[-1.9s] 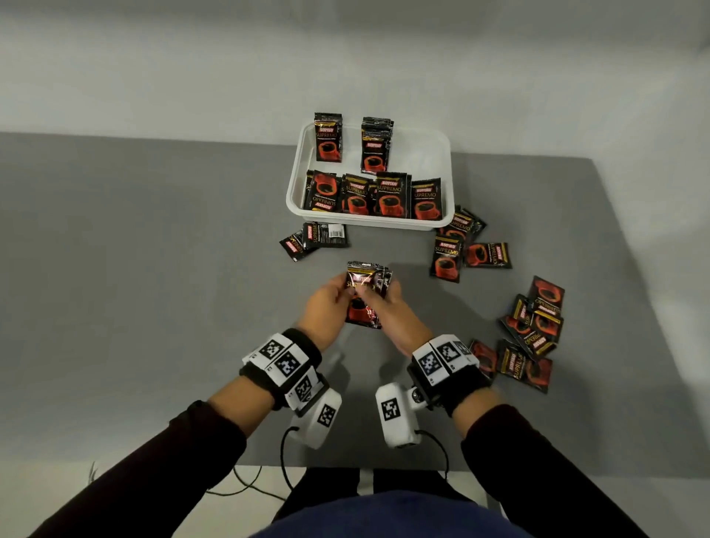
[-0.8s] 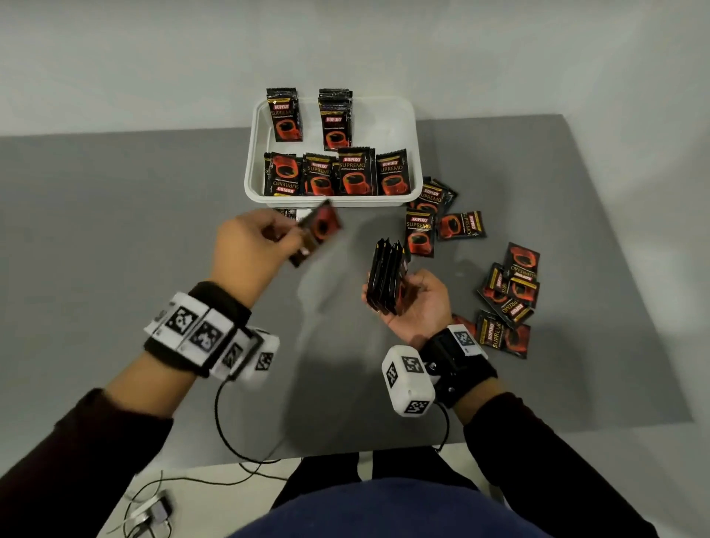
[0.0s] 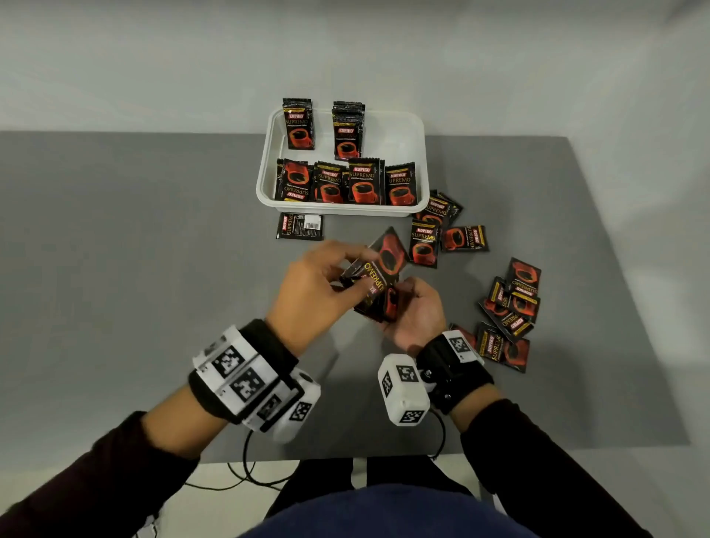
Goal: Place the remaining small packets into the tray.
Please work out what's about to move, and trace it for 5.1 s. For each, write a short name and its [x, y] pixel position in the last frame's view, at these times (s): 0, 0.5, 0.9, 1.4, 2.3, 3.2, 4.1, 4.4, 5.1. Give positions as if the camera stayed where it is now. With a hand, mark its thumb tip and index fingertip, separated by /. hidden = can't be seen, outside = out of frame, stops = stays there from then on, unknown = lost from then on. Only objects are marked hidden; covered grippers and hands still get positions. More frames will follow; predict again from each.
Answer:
stack of black coffee packets: [379, 302] [375, 292] [401, 284] [400, 286] [397, 289] [369, 286] [345, 318] [343, 320] [344, 299]
black and red coffee packet: [376, 264] [385, 283] hidden hidden hidden hidden hidden hidden hidden
black coffee packet with barcode: [300, 226] [300, 226] [300, 226] [306, 260] [302, 280] hidden hidden hidden hidden
left hand: [370, 279]/[378, 249] [392, 260]/[396, 246] [309, 213]/[311, 215] [297, 260]/[286, 250] [292, 277]/[296, 271] [366, 288]/[363, 270] [352, 360]/[312, 290] [343, 376]/[325, 321] [336, 320]/[320, 273]
right hand: [393, 282]/[368, 272] [400, 270]/[376, 262] [416, 283]/[383, 267] [413, 285]/[389, 270] [411, 288]/[389, 274] [368, 284]/[365, 269] [338, 345]/[352, 273] [340, 347]/[349, 278] [343, 318]/[349, 286]

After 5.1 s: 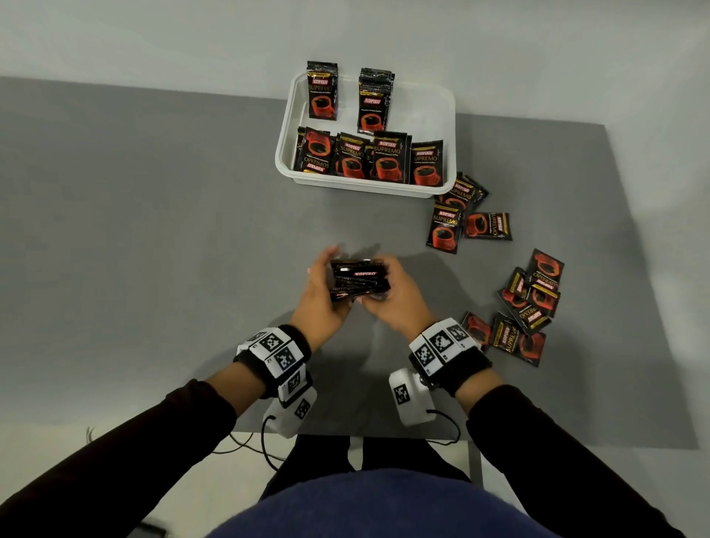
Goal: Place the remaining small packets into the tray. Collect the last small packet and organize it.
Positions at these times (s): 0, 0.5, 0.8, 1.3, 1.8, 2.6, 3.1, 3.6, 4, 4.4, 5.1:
stack of black coffee packets: [359, 280] [348, 277] [351, 281] [343, 277] [346, 277] [404, 115] [427, 93] [421, 103] [419, 109] stops
black and red coffee packet: [445, 231] [445, 231] [445, 231] [445, 231] [445, 231] [445, 231] [445, 231] [445, 231] [445, 231] [447, 233] [435, 259]
left hand: [350, 300]/[337, 250] [343, 298]/[336, 263] [336, 302]/[337, 267] [340, 296]/[331, 253] [333, 295]/[326, 257] [386, 129]/[402, 95] [414, 96]/[418, 91] [406, 107]/[401, 112] [431, 113]/[447, 104] [446, 243]/[458, 211] [433, 270]/[442, 263]
right hand: [358, 298]/[365, 266] [354, 296]/[359, 271] [355, 299]/[365, 263] [344, 294]/[352, 264] [349, 295]/[354, 259] [402, 134]/[401, 108] [439, 92]/[427, 101] [436, 92]/[430, 100] [486, 132]/[489, 119] [528, 280]/[539, 270] [546, 288]/[566, 266]

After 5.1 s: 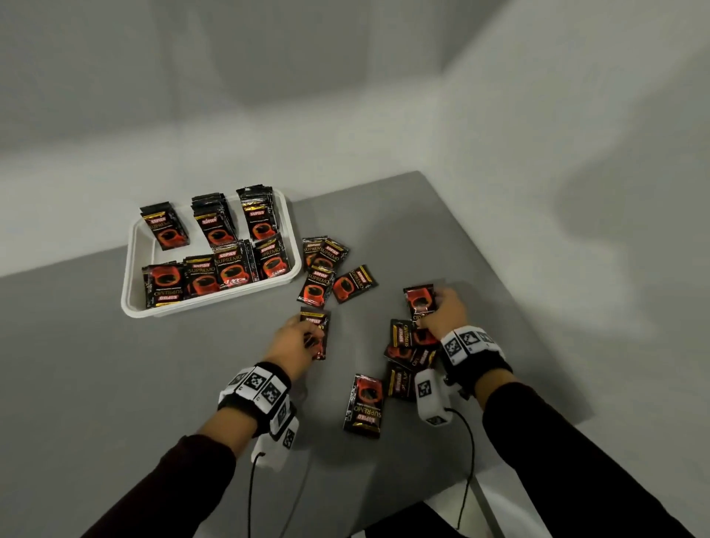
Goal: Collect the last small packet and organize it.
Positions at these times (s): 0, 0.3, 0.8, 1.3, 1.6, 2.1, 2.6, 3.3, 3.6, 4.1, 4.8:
black and red coffee packet: [315, 334] [328, 334] [373, 337] hidden hidden hidden hidden hidden hidden hidden hidden
black and red coffee packet: [420, 302] [421, 300] [394, 313] hidden hidden hidden hidden hidden hidden hidden hidden
pair of black and red coffee packets: [408, 345] [408, 345] [408, 345] [409, 342] [422, 343] [416, 363] [420, 375] [437, 351] [418, 318] [394, 327] hidden
black and red coffee packet: [403, 384] [403, 384] [403, 384] [403, 384] [403, 384] [403, 384] [403, 384] [403, 384] [403, 384] [403, 384] [383, 391]
bunch of black coffee packets: hidden hidden hidden [331, 380] [362, 432] [351, 429] [343, 416] [331, 365] [342, 364] [344, 343] [302, 368]
left hand: [313, 346]/[320, 336] [327, 339]/[316, 306] [374, 343]/[369, 305] [328, 385]/[334, 363] [360, 432]/[367, 416] [352, 408]/[365, 410] [343, 412]/[354, 395] [331, 374]/[324, 335] [344, 371]/[346, 349] [350, 349]/[352, 328] [297, 375]/[277, 340]
right hand: [419, 320]/[429, 293] [424, 310]/[432, 288] [401, 296]/[388, 299] [407, 329]/[405, 315] [419, 331]/[412, 321] [414, 356]/[404, 359] [421, 368]/[392, 367] [431, 342]/[426, 330] [415, 310]/[418, 293] [388, 320]/[407, 314] [386, 409]/[386, 373]

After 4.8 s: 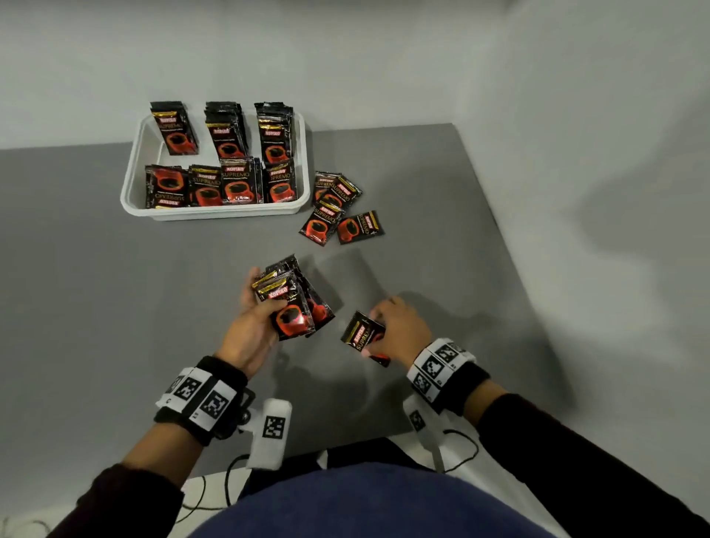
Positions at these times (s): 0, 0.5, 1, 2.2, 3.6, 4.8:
black and red coffee packet: [366, 336] [311, 270] hidden hidden hidden hidden
black and red coffee packet: [321, 224] [321, 224] [321, 224] [303, 248] hidden hidden
black and red coffee packet: [339, 194] [339, 194] [339, 194] [339, 194] [352, 212] hidden
bunch of black coffee packets: [291, 297] [303, 276] [271, 274] [234, 270] [232, 264] [233, 271]
left hand: [284, 302]/[270, 265] [293, 275]/[289, 247] [258, 271]/[256, 246] [221, 275]/[242, 247] [220, 266]/[245, 242] [218, 269]/[247, 243]
right hand: [365, 353]/[373, 321] [313, 250]/[309, 271] [357, 235]/[360, 214] [308, 274]/[314, 241] [346, 220]/[353, 191] [341, 163]/[345, 164]

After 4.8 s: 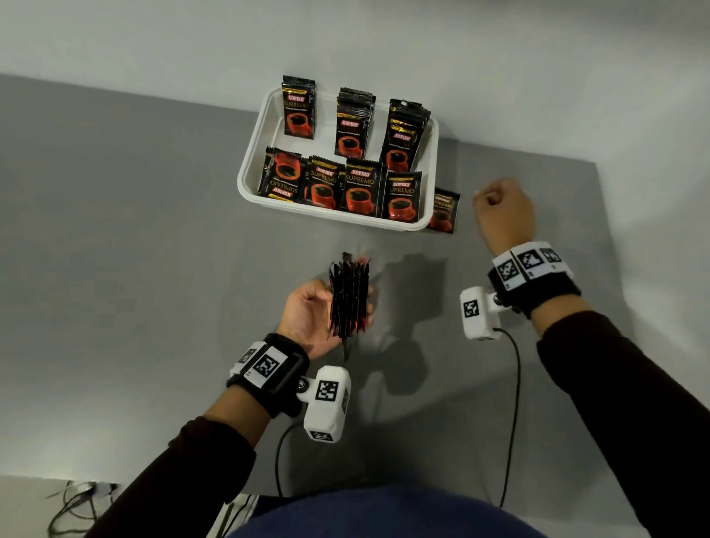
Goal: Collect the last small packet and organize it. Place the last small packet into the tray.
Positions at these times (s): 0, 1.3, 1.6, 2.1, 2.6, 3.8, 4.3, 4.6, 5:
black and red coffee packet: [443, 211] [399, 276] [395, 286] [383, 290] hidden hidden hidden hidden hidden
bunch of black coffee packets: [348, 297] [354, 286] [351, 288] [361, 292] [371, 293] [371, 284] [367, 277] [329, 216] [295, 80]
left hand: [336, 293]/[368, 267] [347, 287]/[371, 269] [344, 289]/[360, 275] [355, 289]/[379, 275] [357, 311]/[366, 274] [360, 308]/[351, 264] [358, 295]/[360, 264] [316, 231]/[330, 204] [283, 103]/[293, 106]
right hand: [478, 193]/[479, 194] [395, 272]/[388, 249] [407, 258]/[389, 265] [376, 284]/[380, 259] [372, 308]/[377, 282] [375, 307]/[381, 270] [370, 295]/[376, 261] [333, 231]/[333, 189] [301, 89]/[294, 93]

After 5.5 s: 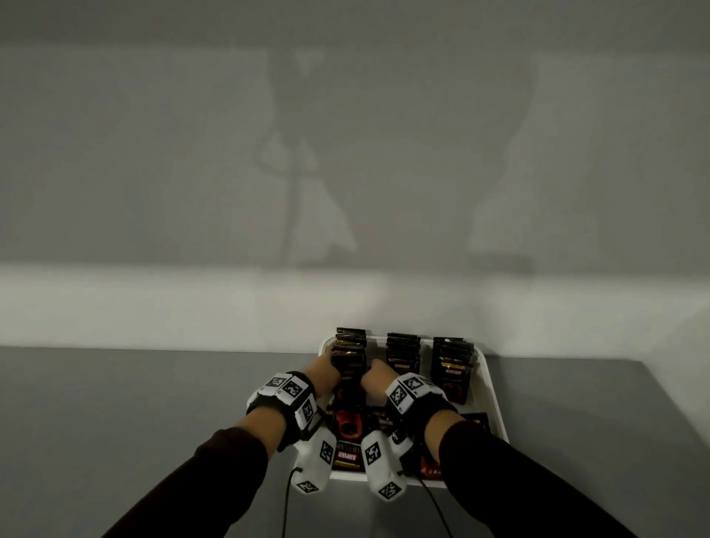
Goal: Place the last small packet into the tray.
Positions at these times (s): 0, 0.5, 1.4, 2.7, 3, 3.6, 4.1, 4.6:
small stack of black coffee packets: [432, 442] [432, 442] [432, 442] [432, 427] [439, 406] [409, 364] [405, 370] [406, 381]
left hand: [345, 370]/[351, 364] [312, 404]/[329, 372] [438, 445]/[411, 402] [426, 437]/[423, 441] [440, 422]/[455, 415] [404, 380]/[390, 360] [401, 384]/[397, 371] [381, 379]/[386, 356]
right hand: [368, 375]/[369, 373] [423, 411]/[420, 380] [492, 439]/[493, 412] [448, 445]/[440, 429] [446, 420]/[443, 397] [411, 371]/[409, 376] [404, 392]/[400, 386] [423, 385]/[421, 370]

